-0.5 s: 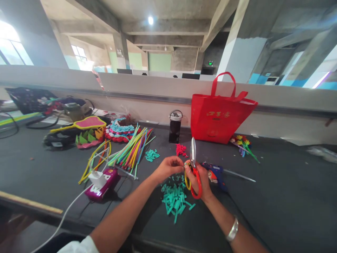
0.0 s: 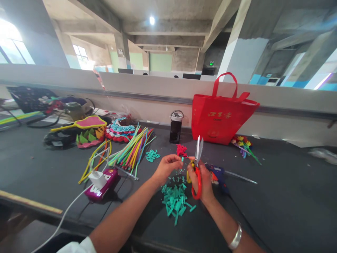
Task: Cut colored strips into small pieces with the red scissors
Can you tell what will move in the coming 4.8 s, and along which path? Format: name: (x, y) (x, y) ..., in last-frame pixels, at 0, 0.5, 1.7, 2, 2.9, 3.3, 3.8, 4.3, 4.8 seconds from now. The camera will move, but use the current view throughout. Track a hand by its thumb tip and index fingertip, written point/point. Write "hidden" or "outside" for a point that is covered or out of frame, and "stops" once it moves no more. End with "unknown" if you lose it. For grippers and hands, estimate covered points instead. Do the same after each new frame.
red-handled scissors: (196, 165) (185, 168) (185, 168) (185, 167) (188, 167) (195, 167) (197, 164) (195, 167) (184, 170)
right hand: (190, 166)/(189, 160) (187, 173)/(183, 161) (188, 173)/(184, 162) (187, 173)/(183, 162) (188, 170)/(185, 163) (188, 168)/(189, 159) (189, 165)/(190, 158) (187, 166)/(189, 159) (182, 171)/(182, 163)

